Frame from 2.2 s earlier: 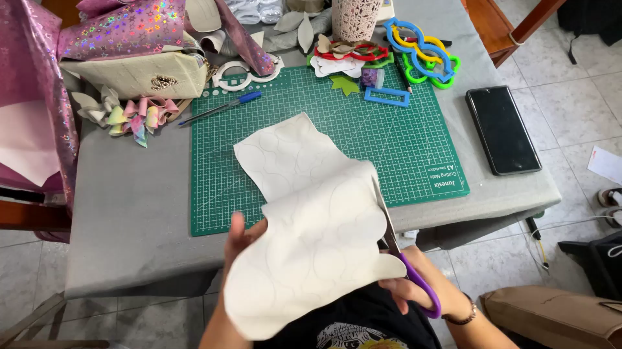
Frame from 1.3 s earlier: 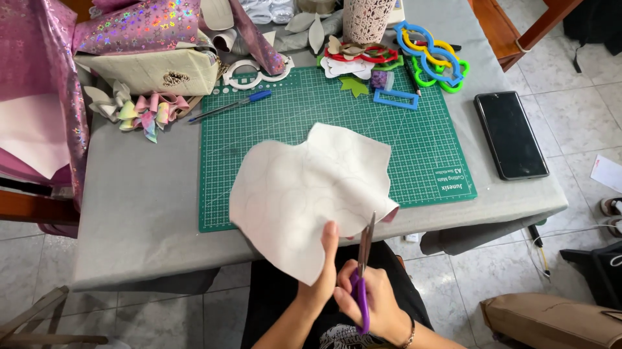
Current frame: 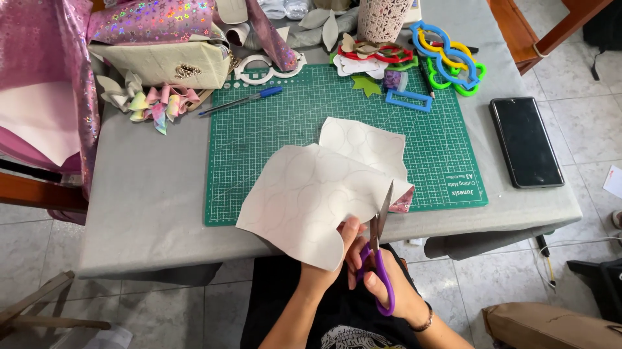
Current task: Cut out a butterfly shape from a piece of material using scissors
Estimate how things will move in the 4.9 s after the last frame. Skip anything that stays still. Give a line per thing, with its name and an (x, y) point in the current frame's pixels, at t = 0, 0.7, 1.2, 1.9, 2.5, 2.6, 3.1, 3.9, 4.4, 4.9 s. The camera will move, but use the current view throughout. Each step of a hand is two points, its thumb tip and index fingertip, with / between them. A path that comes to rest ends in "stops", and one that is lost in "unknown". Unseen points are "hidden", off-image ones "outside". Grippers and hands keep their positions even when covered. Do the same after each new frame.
purple-handled scissors: (375, 248) (379, 252) (375, 252) (372, 256) (372, 257) (372, 256) (377, 259) (392, 271) (399, 269) (400, 269)
left hand: (357, 221)/(362, 231) (351, 227)/(356, 240) (341, 226)/(345, 238) (341, 223)/(345, 235) (348, 220)/(349, 230) (349, 221)/(350, 232) (350, 225)/(349, 235) (341, 231)/(339, 238) (338, 233)/(336, 239) (340, 228)/(335, 234)
right hand: (368, 279)/(357, 272) (378, 290)/(365, 278) (378, 291)/(366, 282) (370, 296)/(372, 286) (370, 299)/(366, 286) (368, 298)/(365, 285) (373, 299)/(376, 290) (396, 310)/(410, 294) (409, 310)/(417, 293) (410, 311)/(424, 292)

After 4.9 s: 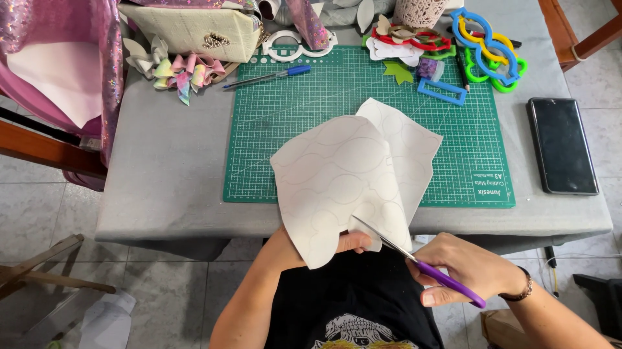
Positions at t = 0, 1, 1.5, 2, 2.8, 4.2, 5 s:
purple-handled scissors: (415, 261) (370, 253) (369, 251) (372, 253) (386, 258) (411, 257) (403, 254)
left hand: (358, 213)/(352, 220) (354, 231)/(343, 223) (352, 227)/(340, 218) (355, 228)/(342, 212) (352, 231)/(338, 206) (354, 222)/(341, 204) (358, 221)/(346, 209)
right hand: (423, 302)/(437, 286) (365, 285)/(361, 280) (366, 283)/(356, 275) (370, 285)/(358, 276) (389, 294)/(392, 288) (425, 289)/(439, 296) (418, 290)/(425, 282)

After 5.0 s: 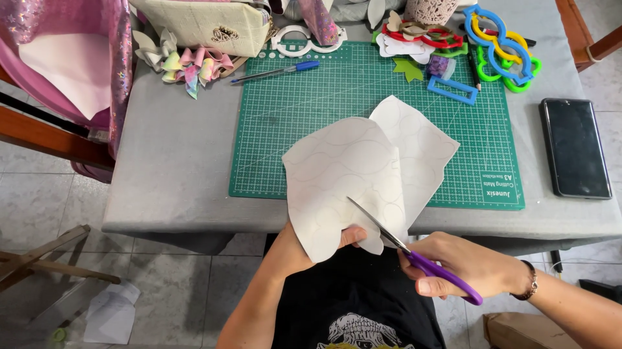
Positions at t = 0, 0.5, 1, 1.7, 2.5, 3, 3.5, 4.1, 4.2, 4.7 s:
purple-handled scissors: (407, 252) (412, 250) (410, 246) (407, 249) (378, 271) (384, 268) (388, 262) stops
white-backed shiny pink sheet with traced outlines: (362, 174) (360, 175) (359, 175) (364, 178) (359, 191) (362, 186) (363, 194) stops
left hand: (362, 218)/(351, 205) (358, 217)/(346, 208) (359, 218)/(347, 212) (362, 223)/(354, 224) (367, 240)/(382, 260) (334, 227)/(339, 206) (356, 246)/(340, 212) (357, 250)/(351, 231) (355, 250)/(344, 223) (350, 246)/(335, 220)
right hand: (421, 288)/(429, 281) (420, 292)/(440, 276) (421, 290)/(447, 267) (415, 288)/(429, 276) (385, 304)/(367, 302) (393, 303)/(374, 299) (397, 295)/(373, 294) (391, 292)/(373, 292) (390, 291)/(374, 293) (395, 293)/(380, 292)

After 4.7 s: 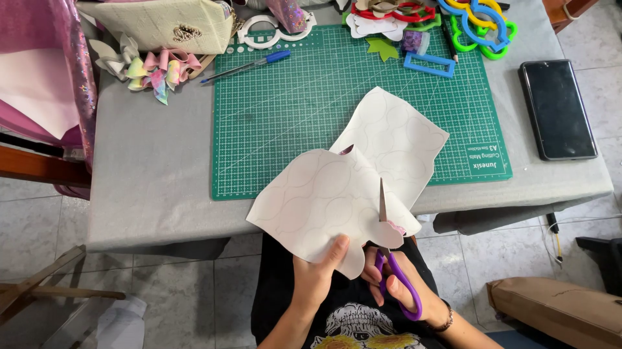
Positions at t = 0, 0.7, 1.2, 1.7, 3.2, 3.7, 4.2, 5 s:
purple-handled scissors: (386, 251) (390, 256) (396, 259) (397, 261) (350, 236) (358, 230) (359, 234) (373, 240)
white-backed shiny pink sheet with traced outlines: (348, 184) (347, 182) (347, 178) (349, 174) (374, 150) (368, 151) (364, 153) (369, 156)
left hand: (344, 239)/(327, 213) (337, 236)/(321, 209) (331, 230)/(319, 196) (329, 225)/(326, 190) (335, 194)/(327, 218) (332, 204)/(331, 229) (327, 210)/(330, 235) (330, 210)/(321, 239)
right hand: (392, 282)/(379, 281) (392, 283)/(396, 287) (397, 290)/(404, 293) (398, 294)/(405, 296) (348, 275)/(334, 264) (370, 273)/(352, 271) (368, 278)/(357, 266) (381, 284)/(378, 272)

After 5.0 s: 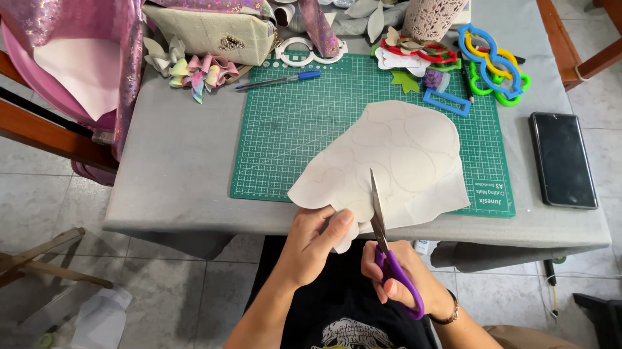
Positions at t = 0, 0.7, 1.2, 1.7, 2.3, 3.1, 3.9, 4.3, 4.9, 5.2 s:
purple-handled scissors: (383, 246) (384, 249) (384, 249) (391, 255) (393, 259) (394, 257) (398, 265) (400, 257) (390, 249) (397, 256)
white-backed shiny pink sheet with traced outlines: (389, 169) (388, 180) (389, 189) (391, 192) (395, 197) (397, 199) (397, 201) (400, 203) (391, 196) (396, 196)
left hand: (347, 212)/(334, 239) (344, 212)/(341, 236) (346, 214)/(329, 237) (347, 215)/(340, 238) (348, 220)/(355, 225) (348, 225)/(355, 229) (349, 219)/(351, 222) (360, 224)/(359, 229) (344, 212)/(320, 164) (353, 228)/(359, 195)
right hand: (388, 284)/(382, 280) (390, 294)/(382, 282) (391, 295)/(386, 282) (397, 299)/(397, 287) (392, 302)/(405, 290) (400, 297)/(406, 283) (413, 305)/(413, 308) (413, 301)/(414, 294) (403, 290)/(405, 283) (411, 298)/(415, 295)

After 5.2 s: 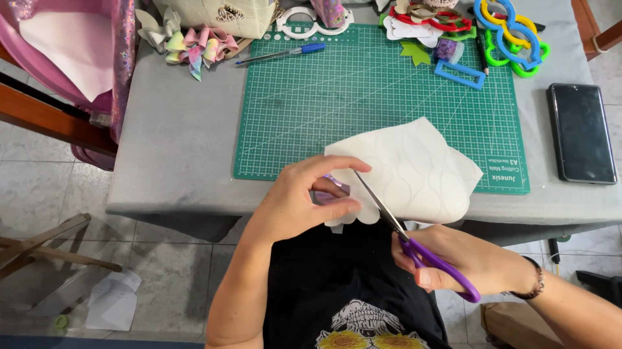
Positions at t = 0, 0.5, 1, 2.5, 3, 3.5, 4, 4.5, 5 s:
purple-handled scissors: (404, 237) (409, 243) (409, 245) (420, 244) (419, 242) (420, 241) (416, 238) (396, 255) (372, 261)
white-backed shiny pink sheet with traced outlines: (404, 174) (408, 180) (408, 183) (426, 187) (430, 190) (430, 192) (403, 179) (399, 176) (395, 179)
left hand: (359, 208)/(365, 174) (369, 221)/(380, 179) (368, 223)/(378, 179) (366, 234)/(390, 188) (367, 236)/(389, 193) (367, 237)/(390, 193) (363, 220)/(379, 184) (367, 232)/(355, 173) (354, 222)/(352, 213)
right hand: (420, 279)/(423, 275) (426, 287)/(427, 279) (422, 287)/(428, 278) (429, 288)/(446, 268) (431, 286)/(448, 264) (431, 283)/(451, 262) (425, 279)/(446, 259) (401, 289)/(405, 294) (367, 291)/(373, 297)

